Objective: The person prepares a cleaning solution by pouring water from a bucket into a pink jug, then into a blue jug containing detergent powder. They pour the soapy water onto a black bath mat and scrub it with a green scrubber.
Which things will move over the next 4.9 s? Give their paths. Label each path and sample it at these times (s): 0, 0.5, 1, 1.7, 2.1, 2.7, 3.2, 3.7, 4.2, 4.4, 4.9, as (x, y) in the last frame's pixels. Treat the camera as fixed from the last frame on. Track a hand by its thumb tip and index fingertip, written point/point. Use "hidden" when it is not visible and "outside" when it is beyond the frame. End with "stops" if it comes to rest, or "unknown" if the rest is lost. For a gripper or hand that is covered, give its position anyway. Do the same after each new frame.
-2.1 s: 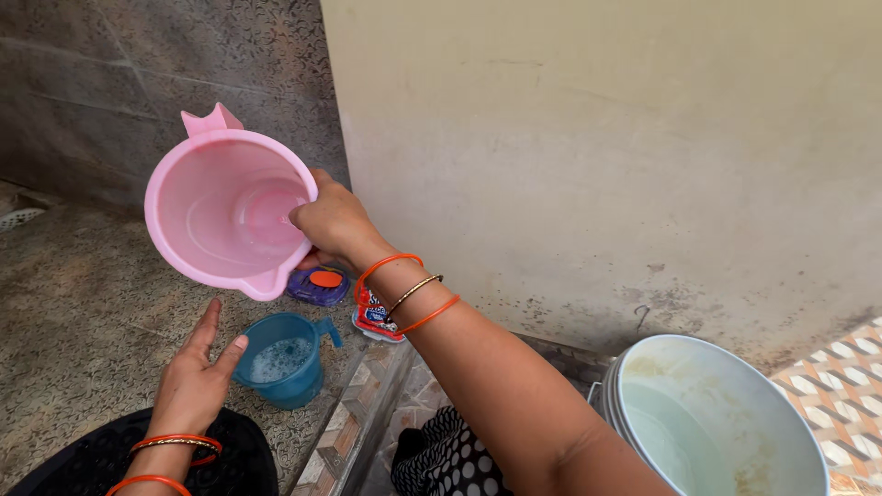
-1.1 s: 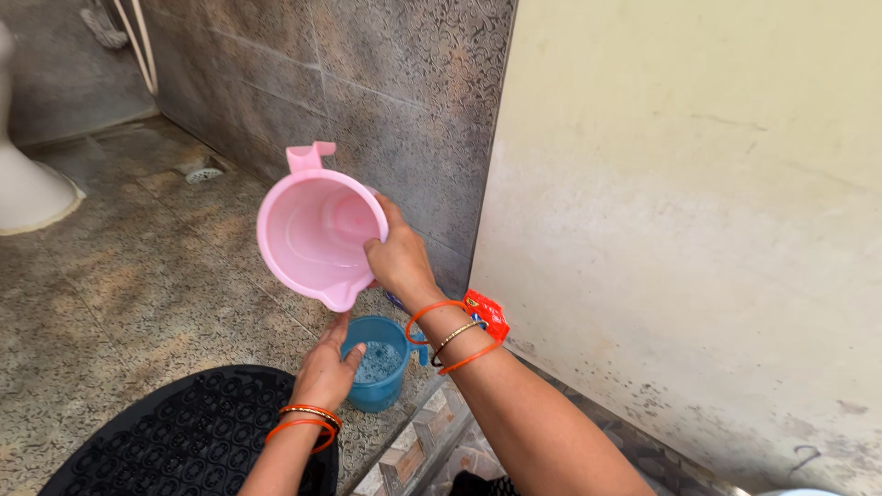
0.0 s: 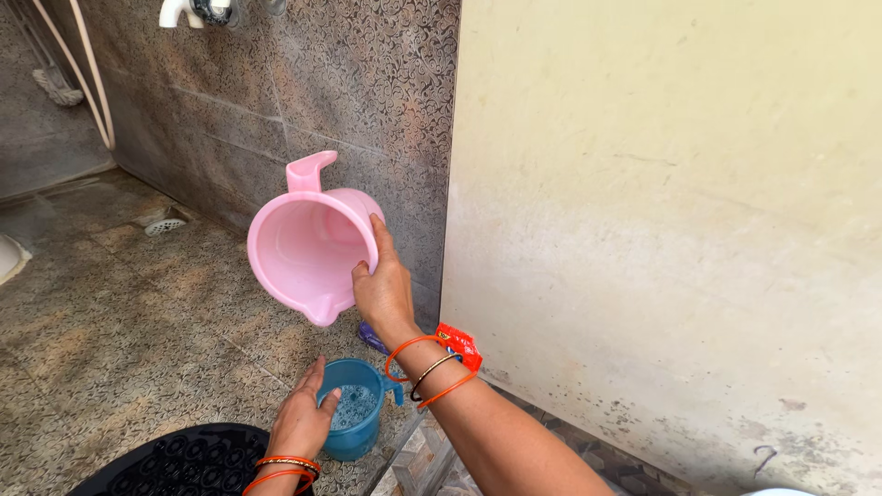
pink plastic jug: (316, 248) (315, 247) (315, 254) (316, 268) (313, 264) (302, 271) (302, 266) (298, 268) (287, 304) (287, 313) (277, 315)
left hand: (337, 392)/(318, 356) (339, 393)/(321, 357) (319, 406)/(302, 379) (309, 408)/(296, 391) (309, 409)/(297, 393) (315, 413)/(302, 398) (317, 415)/(306, 398) (319, 416)/(309, 402) (322, 415)/(313, 403) (321, 415)/(312, 403) (314, 431)/(300, 432)
right hand: (360, 267)/(379, 215) (359, 266)/(379, 214) (360, 273)/(377, 218) (359, 293)/(365, 234) (355, 290)/(361, 230) (350, 297)/(350, 236) (353, 293)/(349, 233) (353, 300)/(342, 239) (343, 314)/(331, 257) (344, 318)/(330, 263) (338, 320)/(314, 265)

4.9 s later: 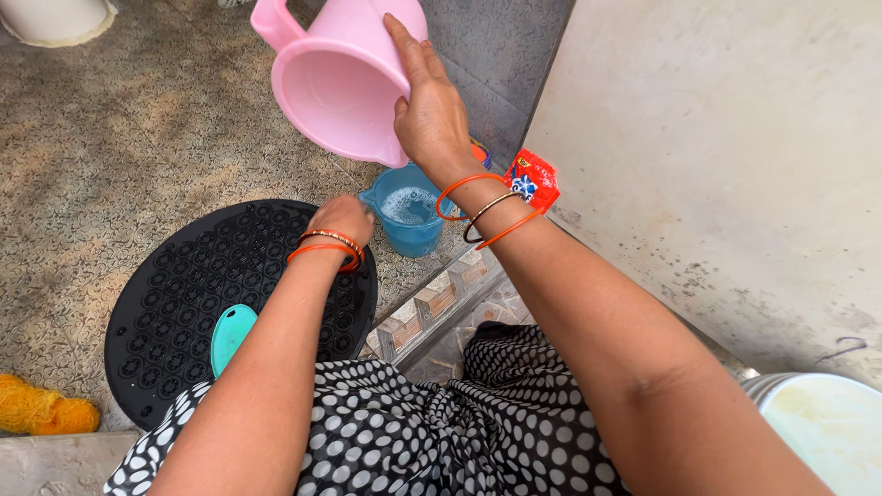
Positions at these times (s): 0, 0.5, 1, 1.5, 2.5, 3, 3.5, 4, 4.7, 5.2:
pink plastic jug: (347, 77) (393, 99) (448, 179) (534, 159) (474, 166) (443, 196) (465, 204) (480, 205) (489, 176) (464, 159)
left hand: (371, 221)/(358, 221) (370, 308)/(366, 278) (422, 366)/(425, 333) (407, 254)/(358, 217) (375, 212)/(358, 198) (357, 203)/(341, 185) (382, 217)/(356, 202) (403, 221)/(380, 206) (389, 212)/(391, 198) (387, 211)/(393, 199)
right hand: (411, 103)/(394, 16) (431, 129)/(442, 96) (503, 178)/(498, 161) (584, 167)/(587, 149) (521, 180)/(528, 158) (490, 200)/(492, 177) (515, 206)/(515, 174) (534, 207)/(532, 171) (529, 186)/(538, 166) (493, 175)/(511, 160)

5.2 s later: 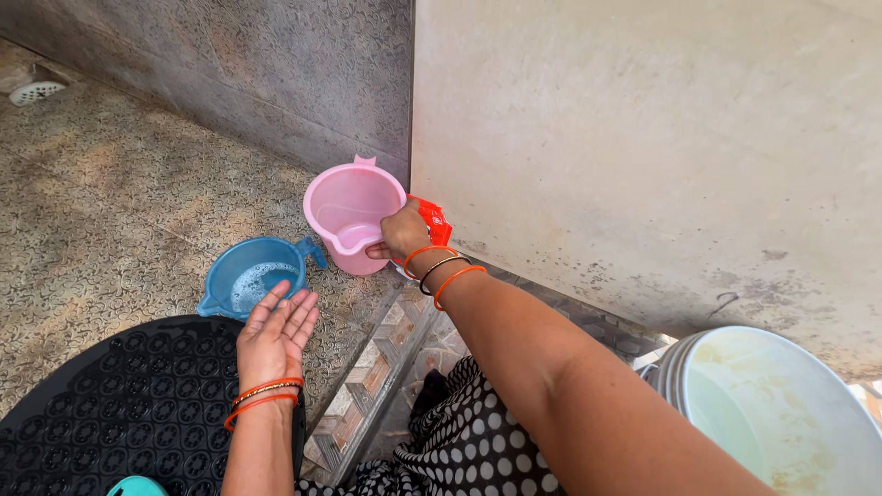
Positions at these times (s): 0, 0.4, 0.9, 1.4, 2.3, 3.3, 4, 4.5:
green scrub brush: (136, 488) (136, 488) (136, 488) (136, 488) (136, 488) (148, 475) (127, 438) (156, 432)
black oval bath mat: (142, 424) (142, 424) (142, 424) (142, 424) (142, 424) (130, 438) (93, 446) (93, 446)
left hand: (283, 303)/(288, 285) (277, 307)/(281, 289) (276, 309)/(280, 290) (198, 334)/(201, 312) (238, 479)/(233, 470) (142, 423)/(139, 402) (154, 429)/(151, 405) (162, 427)/(158, 407)
right hand: (388, 225)/(402, 203) (379, 220)/(389, 209) (373, 221)/(392, 207) (299, 259)/(287, 230) outside (224, 472)/(211, 407) outside (267, 407)/(261, 413)

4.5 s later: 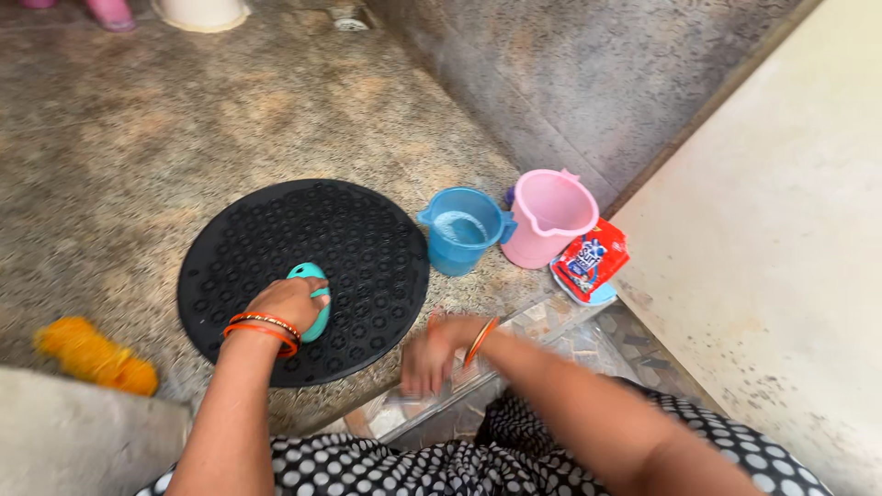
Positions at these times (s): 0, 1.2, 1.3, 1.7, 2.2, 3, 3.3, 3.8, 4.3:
blue plastic jug: (462, 230) (451, 239) (446, 234) (414, 261) (369, 256) (372, 260) (386, 250) (422, 242) (419, 252)
green scrub brush: (310, 300) (284, 282) (284, 282) (284, 282) (284, 282) (284, 282) (284, 282) (294, 298) (294, 301)
left hand: (324, 298)/(324, 282) (362, 274)/(359, 262) (367, 260)/(360, 256) (357, 246)/(367, 263) (332, 270)/(337, 278) (335, 266)/(342, 266) (336, 246)/(353, 253) (297, 281)/(280, 266) (297, 294)/(277, 277)
right hand: (398, 332)/(388, 335) (469, 245)/(456, 243) (468, 246)/(446, 233) (426, 268)/(406, 267) (399, 288)/(386, 272) (408, 293)/(401, 259) (411, 280)/(418, 252) (442, 269)/(446, 237) (438, 279)/(435, 243)

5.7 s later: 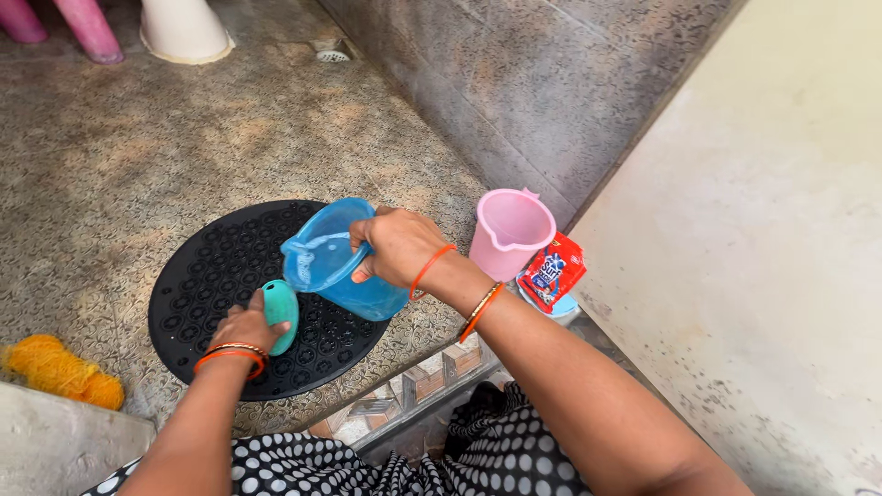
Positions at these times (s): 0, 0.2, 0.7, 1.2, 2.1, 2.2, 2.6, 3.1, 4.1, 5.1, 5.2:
blue plastic jug: (345, 259) (353, 260) (368, 268) (312, 289) (238, 299) (235, 289) (255, 248) (234, 251) (278, 186) (375, 230) (383, 239)
green scrub brush: (280, 314) (274, 311) (272, 292) (197, 274) (150, 284) (147, 284) (161, 283) (138, 281) (174, 276) (281, 271) (288, 272)
left hand: (287, 325)/(255, 290) (300, 333)/(263, 301) (296, 310)/(266, 291) (224, 295)/(182, 274) (179, 289)/(138, 290) (178, 289)/(137, 291) (184, 287)/(148, 288) (169, 281)/(127, 288) (197, 284)/(159, 279) (298, 291)/(274, 267) (304, 291)/(282, 268)
right hand: (358, 284)/(359, 247) (368, 284)/(369, 249) (383, 290)/(381, 260) (339, 311)/(330, 280) (265, 316)/(246, 285) (260, 307)/(241, 275) (271, 264)/(258, 230) (249, 265)/(239, 229) (281, 193)/(287, 157) (370, 229)/(378, 200) (379, 232)/(389, 207)

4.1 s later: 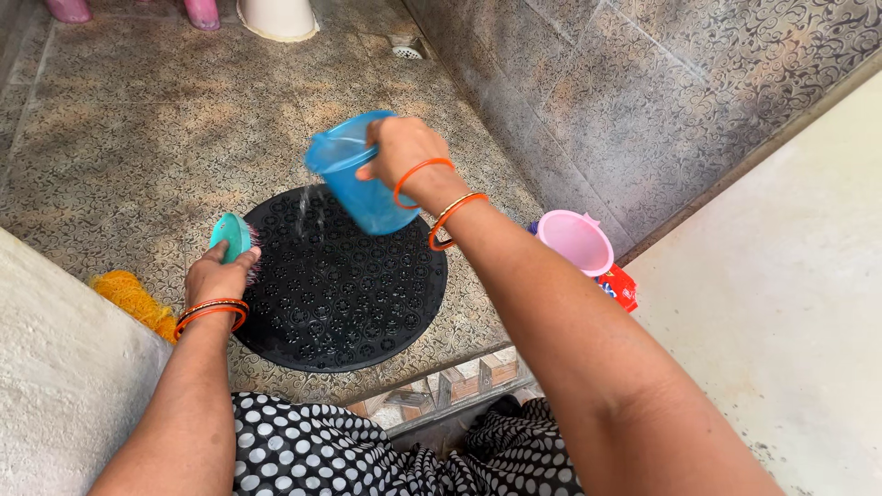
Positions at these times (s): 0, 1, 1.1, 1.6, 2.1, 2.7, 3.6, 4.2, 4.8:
blue plastic jug: (361, 174) (442, 233) (449, 244) (452, 221) (466, 301) (454, 306) (445, 308) (456, 310) (477, 300)
green scrub brush: (232, 241) (337, 255) (344, 257) (358, 281) (360, 285) (341, 298) (364, 327) (347, 307) (351, 311)
left hand: (257, 253)/(220, 242) (351, 279)/(330, 250) (357, 279)/(337, 252) (364, 295)/(346, 276) (365, 298)/(347, 279) (352, 314)/(337, 288) (371, 358)/(363, 323) (359, 335)/(344, 303) (364, 341)/(354, 306)
right hand: (363, 181)/(374, 148) (438, 231)/(449, 204) (446, 236)/(459, 212) (449, 229)/(463, 206) (466, 309)/(469, 276) (467, 328)/(465, 295) (461, 331)/(459, 299) (473, 330)/(470, 298) (491, 322)/(492, 287)

